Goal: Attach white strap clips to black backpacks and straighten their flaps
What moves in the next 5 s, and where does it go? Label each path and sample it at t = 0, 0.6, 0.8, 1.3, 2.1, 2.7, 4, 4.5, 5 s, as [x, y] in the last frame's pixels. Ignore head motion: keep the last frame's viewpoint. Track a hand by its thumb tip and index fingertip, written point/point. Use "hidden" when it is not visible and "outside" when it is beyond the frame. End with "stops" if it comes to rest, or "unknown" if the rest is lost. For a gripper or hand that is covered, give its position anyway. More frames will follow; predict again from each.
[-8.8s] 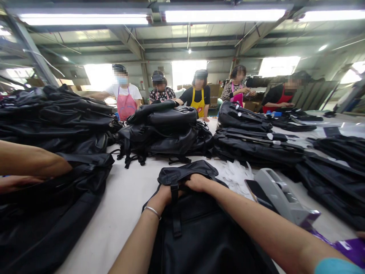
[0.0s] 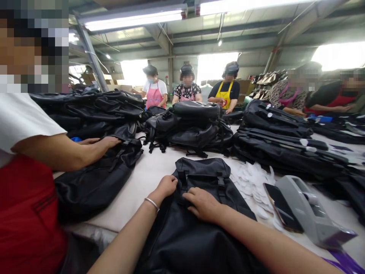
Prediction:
black backpack with buckled flap: [200, 225] [200, 217] [200, 216] [202, 215] [208, 214] [208, 209] [209, 214] [204, 212] [200, 199]
left hand: [177, 180]/[178, 182] [185, 166]/[185, 172] [184, 167]/[185, 170] [185, 167]/[185, 168] [217, 179]/[229, 173] [216, 175]/[225, 169] [215, 180]/[224, 172] [186, 180]/[186, 171] [183, 163]/[182, 166]
right hand: [190, 208]/[184, 196] [179, 203]/[181, 200] [173, 215]/[178, 213] [171, 272]/[182, 258] [247, 242]/[232, 240] [243, 232]/[236, 229] outside [219, 198]/[216, 185] unknown

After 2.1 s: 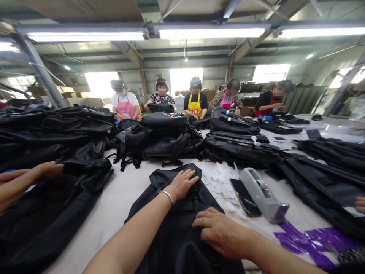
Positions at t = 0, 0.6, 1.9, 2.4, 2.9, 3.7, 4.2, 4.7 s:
black backpack with buckled flap: [180, 227] [180, 222] [181, 226] [178, 225] [176, 212] [175, 210] stops
left hand: [189, 187]/[199, 178] [189, 183]/[196, 176] [188, 189]/[195, 178] [159, 195]/[159, 186] [155, 178]/[156, 181] [152, 181]/[154, 177] [151, 183]/[152, 176] [158, 167]/[153, 174]
right hand: [213, 245]/[200, 248] [209, 235]/[203, 235] outside [191, 206]/[189, 193] unknown

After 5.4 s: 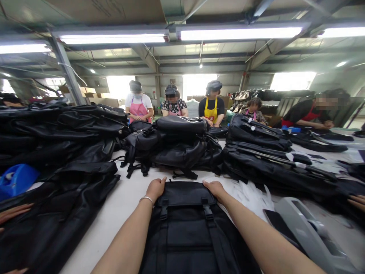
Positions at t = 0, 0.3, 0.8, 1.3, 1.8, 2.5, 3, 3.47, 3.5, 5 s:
black backpack with buckled flap: [188, 237] [188, 235] [188, 236] [189, 262] outside outside outside [198, 270] [199, 270] [195, 272]
left hand: [166, 177]/[164, 186] [167, 179]/[163, 185] [190, 198]/[191, 188] [177, 195]/[175, 187] [181, 265]/[181, 233] unknown
right hand: [202, 181]/[207, 190] [202, 181]/[207, 189] [201, 179]/[202, 180] [194, 196]/[194, 186] [206, 224]/[203, 200] unknown

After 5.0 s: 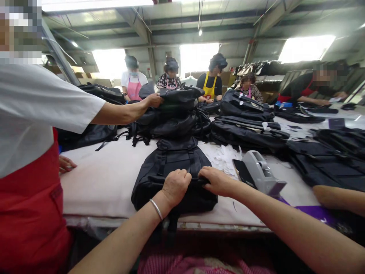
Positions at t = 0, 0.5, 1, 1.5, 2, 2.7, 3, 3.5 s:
left hand: [186, 180]/[188, 182] [144, 195]/[154, 176] [142, 188]/[147, 187] [147, 197]/[130, 179] [149, 188]/[142, 178] [177, 182]/[180, 183] [174, 183]/[177, 184] [174, 197]/[181, 190]
right hand: [206, 185]/[201, 180] [209, 184]/[204, 182] [211, 186]/[204, 185] [210, 184]/[206, 185] [211, 181]/[208, 181] [209, 186]/[204, 184] [177, 230]/[166, 212] [189, 221]/[178, 202]

